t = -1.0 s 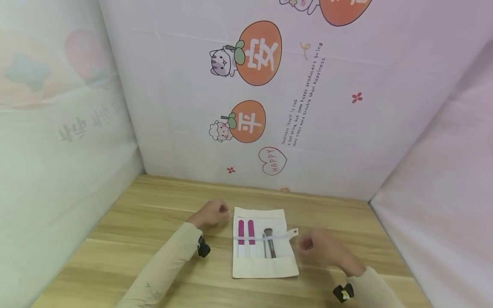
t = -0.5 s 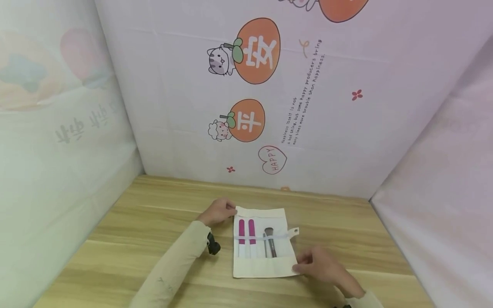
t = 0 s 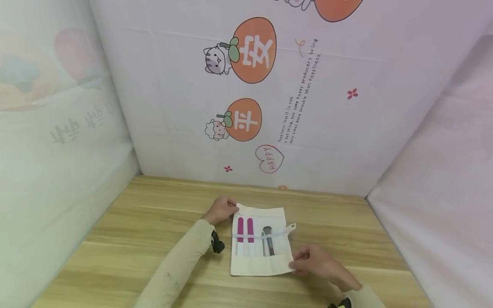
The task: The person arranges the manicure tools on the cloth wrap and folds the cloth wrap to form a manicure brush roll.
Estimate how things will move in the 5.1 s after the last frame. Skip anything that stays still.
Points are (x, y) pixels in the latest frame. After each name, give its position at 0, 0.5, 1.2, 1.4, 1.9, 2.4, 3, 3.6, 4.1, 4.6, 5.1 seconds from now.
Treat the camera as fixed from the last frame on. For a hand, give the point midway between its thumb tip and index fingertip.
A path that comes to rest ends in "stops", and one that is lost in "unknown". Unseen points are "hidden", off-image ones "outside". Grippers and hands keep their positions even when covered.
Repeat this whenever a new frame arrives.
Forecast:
white cloth tool wrap: (260, 241) (258, 239) (255, 238) (253, 242) (249, 244) (249, 245) (248, 246) (248, 246) (248, 243) (247, 237) (248, 235)
left hand: (242, 208) (231, 212) (218, 234) (215, 249) (214, 266) (216, 269) (212, 259) (217, 265) (217, 259) (217, 249) (219, 237)
right hand: (296, 266) (300, 254) (300, 229) (297, 224) (286, 216) (282, 216) (290, 243) (286, 274) (286, 269) (288, 255) (288, 242)

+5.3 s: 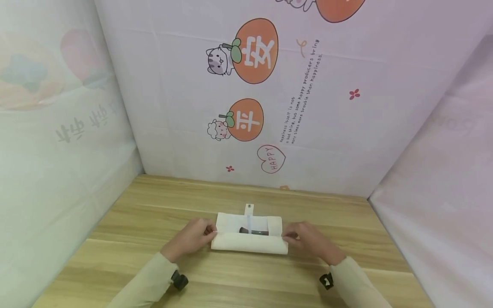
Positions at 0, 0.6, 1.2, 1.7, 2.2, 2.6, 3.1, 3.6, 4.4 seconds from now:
left hand: (220, 235) (221, 235) (220, 235) (228, 245) (227, 238) (226, 230) (225, 224) (225, 221) (245, 225)
right hand: (288, 239) (285, 236) (284, 237) (285, 247) (284, 241) (284, 230) (284, 224) (284, 226) (276, 216)

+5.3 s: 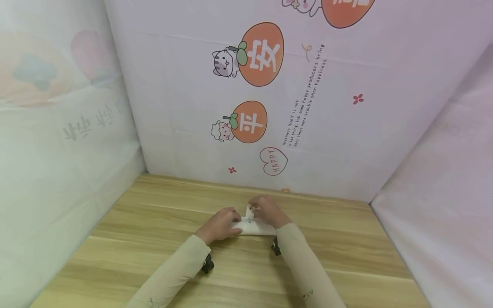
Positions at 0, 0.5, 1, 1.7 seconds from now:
right hand: (256, 209) (256, 219) (255, 223) (253, 228)

